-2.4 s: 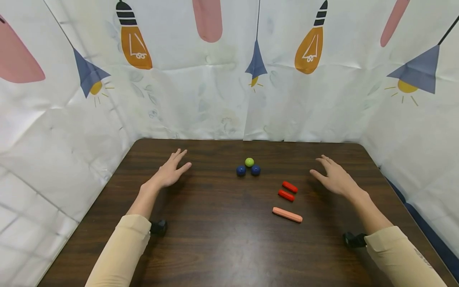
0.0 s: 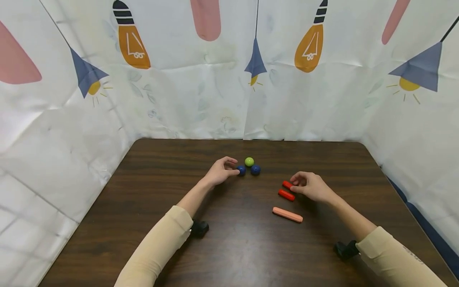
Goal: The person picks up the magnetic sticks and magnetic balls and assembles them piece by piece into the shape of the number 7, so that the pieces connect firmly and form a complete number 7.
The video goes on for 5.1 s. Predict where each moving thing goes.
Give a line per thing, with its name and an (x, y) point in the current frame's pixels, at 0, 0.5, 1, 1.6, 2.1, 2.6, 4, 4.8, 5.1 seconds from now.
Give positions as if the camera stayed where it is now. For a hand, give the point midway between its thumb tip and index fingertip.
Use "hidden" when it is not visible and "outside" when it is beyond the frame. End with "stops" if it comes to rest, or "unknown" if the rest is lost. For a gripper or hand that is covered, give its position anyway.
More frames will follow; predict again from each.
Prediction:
short red magnetic stick: (289, 186) (290, 185) (290, 185) (290, 185) (285, 183) (278, 180) (260, 179) (253, 180) (252, 180)
left hand: (231, 167) (235, 167) (237, 169) (235, 170) (233, 173) (233, 175) stops
right hand: (286, 187) (286, 188) (286, 188) (286, 188) (281, 185) (274, 182) (255, 181) (248, 181) (247, 180)

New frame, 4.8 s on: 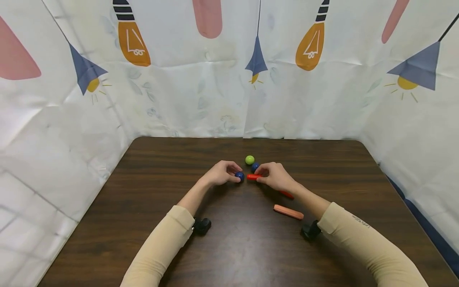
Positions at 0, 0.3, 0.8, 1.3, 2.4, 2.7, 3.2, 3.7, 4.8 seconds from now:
short red magnetic stick: (254, 178) (253, 178) (251, 178) (251, 177) (248, 175) (247, 174) (247, 174) (247, 174) (248, 170)
right hand: (249, 179) (248, 178) (248, 179) (251, 175) (250, 167) (249, 167) (249, 168) (252, 167) (255, 170)

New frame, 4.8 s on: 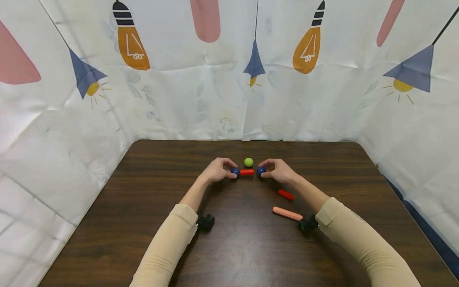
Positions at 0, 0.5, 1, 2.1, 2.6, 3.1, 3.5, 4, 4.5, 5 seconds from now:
right hand: (254, 172) (253, 172) (254, 171) (260, 172) (266, 180) (273, 185) (279, 188) (281, 192) (281, 196) (280, 197)

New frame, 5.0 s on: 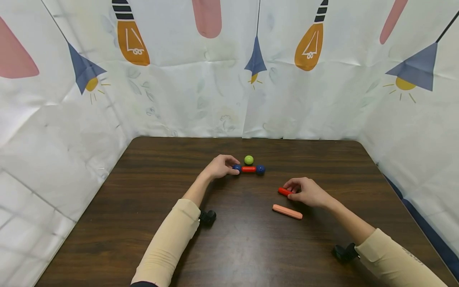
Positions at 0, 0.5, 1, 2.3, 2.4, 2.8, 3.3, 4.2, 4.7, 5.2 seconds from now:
short red magnetic stick: (285, 192) (285, 190) (279, 187) (256, 192) (254, 192) (249, 196) (244, 198) stops
right hand: (281, 195) (280, 192) (274, 190) (249, 194) (248, 195) (242, 198) (237, 201) (241, 204) (248, 202) (259, 200)

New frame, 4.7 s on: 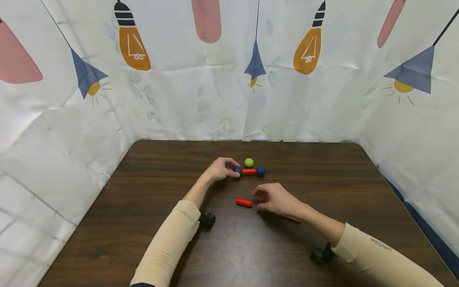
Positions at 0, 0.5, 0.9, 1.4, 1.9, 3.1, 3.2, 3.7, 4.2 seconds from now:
long peach magnetic stick: (291, 218) (291, 218) (291, 218) (291, 218) (287, 214) (289, 214) (289, 214) (288, 210) (285, 205)
right hand: (248, 205) (259, 202) (271, 202) (276, 209) (277, 219) (286, 220) (286, 220) (285, 218) (282, 212)

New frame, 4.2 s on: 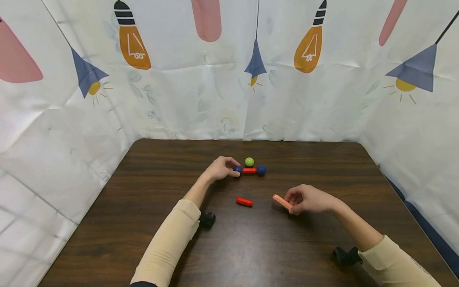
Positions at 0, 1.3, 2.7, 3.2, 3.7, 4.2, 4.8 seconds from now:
long peach magnetic stick: (285, 204) (275, 192) (263, 188) (261, 186) (258, 186) stops
right hand: (282, 212) (270, 198) (258, 191) (255, 189) (252, 189) stops

